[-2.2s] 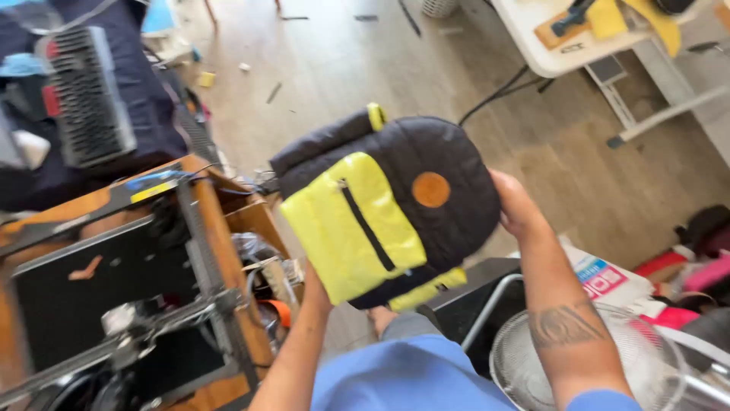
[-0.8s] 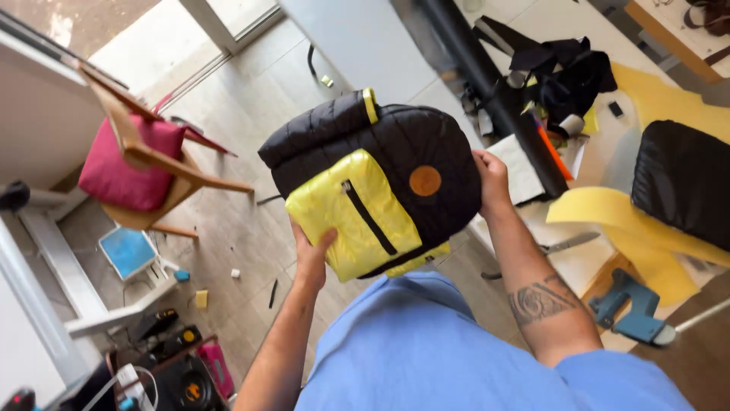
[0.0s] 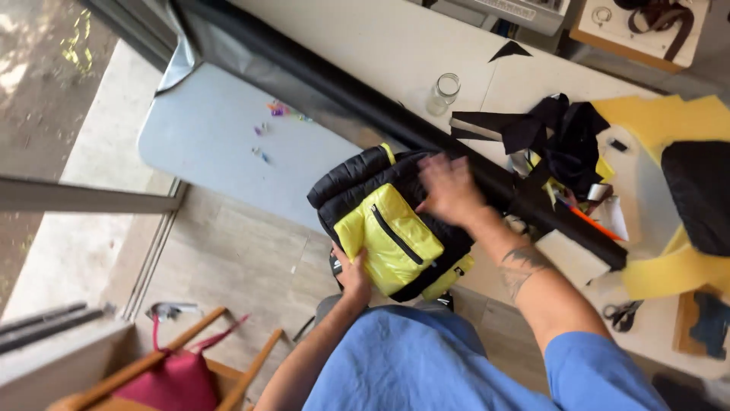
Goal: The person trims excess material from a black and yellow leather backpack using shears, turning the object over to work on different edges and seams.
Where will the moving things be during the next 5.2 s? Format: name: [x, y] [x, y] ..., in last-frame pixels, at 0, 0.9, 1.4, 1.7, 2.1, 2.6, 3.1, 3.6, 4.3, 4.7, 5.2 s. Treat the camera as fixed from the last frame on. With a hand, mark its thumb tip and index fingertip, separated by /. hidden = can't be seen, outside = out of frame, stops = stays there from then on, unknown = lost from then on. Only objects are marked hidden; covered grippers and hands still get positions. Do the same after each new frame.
black and yellow backpack: [394, 223] [405, 222] [397, 205] [385, 201] [385, 201] [395, 203] [393, 197] [389, 196] [387, 197] [388, 198] [398, 173]
left hand: [362, 247]/[329, 241] [342, 192]/[326, 170] [317, 202]/[316, 195] [317, 208]/[308, 189] [320, 215]/[307, 196] [337, 207]/[331, 190] [292, 232]/[295, 212] [308, 243]/[308, 225] [289, 243]/[287, 220] [315, 195]/[302, 182] [306, 180]/[304, 171]
right hand: [412, 209]/[421, 171] [462, 271]/[472, 273] [434, 227]/[473, 218] [437, 231]/[469, 223] [430, 250]/[457, 241] [442, 247]/[463, 238] [444, 249]/[468, 246] [427, 272]/[442, 259] [439, 279]/[445, 265] [461, 219]/[466, 224] [456, 217]/[481, 189]

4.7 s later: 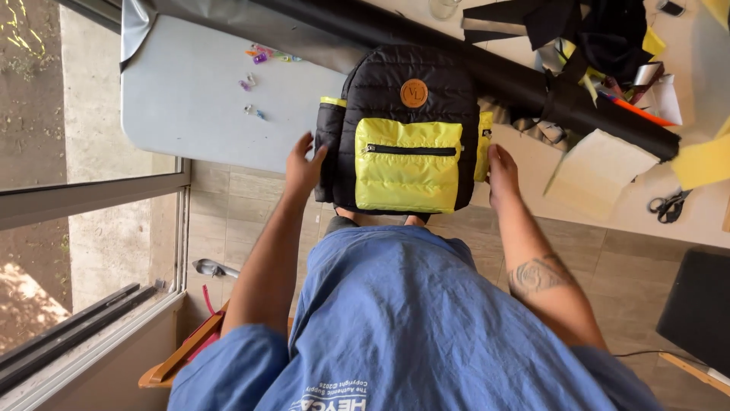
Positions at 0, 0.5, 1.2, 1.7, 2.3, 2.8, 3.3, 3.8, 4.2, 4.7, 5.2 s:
black and yellow backpack: [405, 131] [414, 102] [417, 116] [395, 149] [410, 146] [416, 156] [407, 169] [382, 177] [369, 187] [360, 183] [365, 174]
left hand: [325, 145]/[308, 134] [313, 131]/[308, 123] [321, 107]/[302, 61] [317, 136]/[318, 123] [340, 139]/[346, 135] [342, 172]/[347, 169] [331, 212]/[333, 210] [320, 240]/[320, 240] [300, 267]/[298, 268] [295, 278]/[290, 280] [295, 129]/[270, 116]
right hand: [492, 141]/[496, 144] [489, 142]/[516, 103] [481, 104]/[512, 66] [409, 199]/[410, 181] [337, 228]/[343, 228] [361, 237]/[373, 238] [417, 240]/[412, 215] [458, 215]/[456, 210] [454, 209]/[453, 203] [455, 191]/[455, 187] [453, 130]/[466, 112]

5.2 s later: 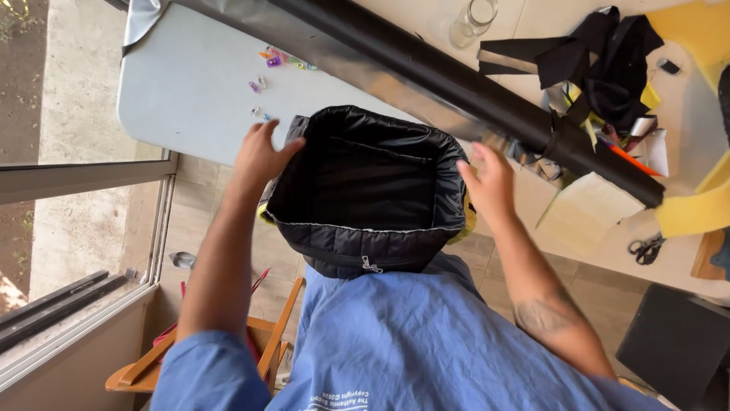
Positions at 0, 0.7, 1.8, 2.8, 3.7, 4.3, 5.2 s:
black and yellow backpack: [367, 192] [401, 186] [424, 238] [407, 176] [407, 163] [405, 165] [422, 163]
left hand: [302, 141]/[276, 123] [298, 144]/[325, 109] [302, 253]/[338, 243] [416, 207]/[414, 148] [320, 180]/[320, 163] [368, 206]/[290, 190] [323, 181]/[326, 146]
right hand: [461, 161]/[474, 144] [495, 175]/[528, 134] [519, 277]/[508, 266] [431, 197]/[421, 206] [431, 182]/[425, 202] [462, 186]/[454, 206] [538, 170]/[533, 186]

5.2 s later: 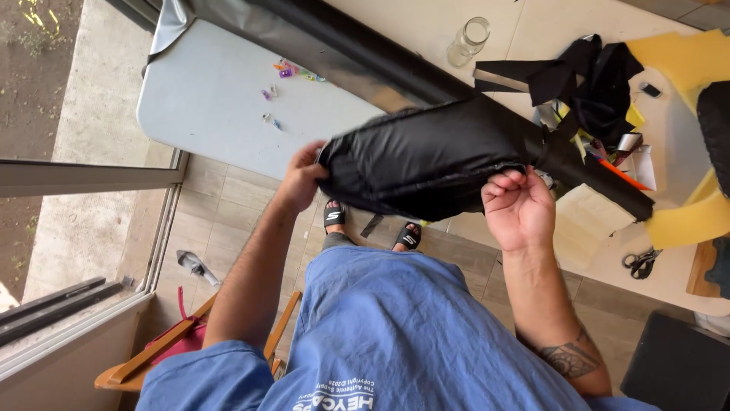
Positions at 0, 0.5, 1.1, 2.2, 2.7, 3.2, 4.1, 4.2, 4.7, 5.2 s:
black and yellow backpack: [422, 160] [433, 154] [442, 178] [441, 181] [472, 156] [411, 165] [401, 149] [394, 148] [452, 143] [430, 115]
left hand: [327, 177]/[332, 144] [366, 182]/[349, 171] [398, 167]/[402, 166] [373, 141]/[381, 160] [397, 170]/[385, 116] [378, 100]/[401, 108] [377, 176]/[365, 166] [375, 169]/[360, 159] [451, 147]/[440, 142] [424, 106]/[411, 103]
right hand: [530, 166]/[525, 180] [470, 185]/[462, 195] [509, 177]/[519, 153] [546, 140]/[543, 145] [576, 149]/[566, 151] [522, 168]/[515, 161] [492, 125]/[500, 101] [525, 166]/[526, 156] [627, 265]/[642, 269] [622, 269]/[623, 279]

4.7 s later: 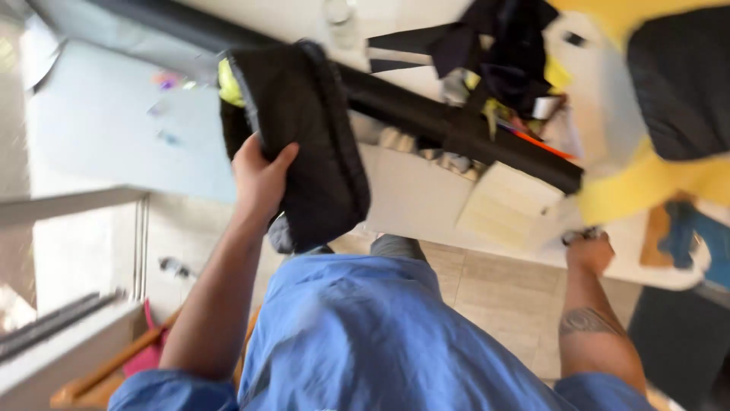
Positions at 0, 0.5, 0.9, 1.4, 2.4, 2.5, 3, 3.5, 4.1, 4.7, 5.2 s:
black and yellow backpack: [297, 143] [265, 116] [229, 111] [210, 112] [237, 121] [240, 123] [248, 135] [252, 142] [271, 142] [266, 141] [271, 144]
metal shears with black handles: [586, 234] [583, 239] [538, 249] [272, 170] [337, 191] [338, 192] [363, 197] [379, 207] [374, 195] [380, 191] [369, 181]
left hand: [292, 148]/[284, 143] [246, 109]/[242, 106] [197, 90]/[198, 87] [177, 84]/[182, 90] [210, 104]/[208, 100] [215, 107]/[212, 101] [235, 127]/[228, 120] [252, 140]/[242, 132] [273, 149]/[257, 132] [273, 145]/[263, 139] [278, 151]/[261, 131]
right hand: [578, 235]/[595, 237] [568, 241]/[570, 251] [502, 258]/[526, 252] [267, 194]/[289, 169] [335, 212]/[339, 198] [336, 216]/[342, 202] [363, 226]/[372, 212] [380, 241]/[383, 224] [373, 221]/[384, 211] [384, 221]/[388, 207] [371, 210]/[382, 205]

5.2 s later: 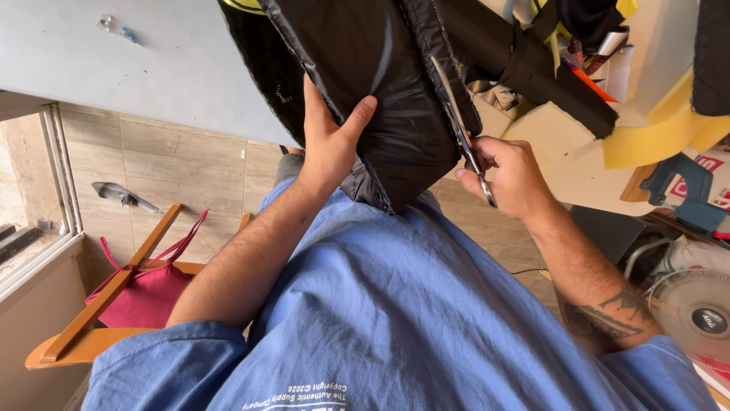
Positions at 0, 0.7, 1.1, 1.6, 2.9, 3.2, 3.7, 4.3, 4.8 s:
black and yellow backpack: [356, 86] [334, 83] [331, 83] [341, 84] [380, 111] [389, 114] [363, 88] [337, 87] [324, 84]
metal shears with black handles: [465, 139] [467, 168] [468, 172] [468, 146] [420, 21] [431, 33] [553, 101] [496, 29] [524, 21]
left hand: [369, 97]/[337, 63] [328, 78]/[317, 55] [270, 59]/[267, 37] [323, 73]/[321, 48] [361, 95]/[354, 79] [379, 96]/[360, 108] [261, 41]/[261, 41] [216, 12]/outside [411, 36]/[428, 17]
right hand: [460, 173]/[477, 169] [462, 200]/[473, 189] [456, 201]/[465, 185] [427, 177]/[459, 138] [396, 111]/[411, 49] [403, 119]/[419, 55] [485, 141]/[521, 97] [440, 65]/[467, 45] [469, 48]/[489, 38]

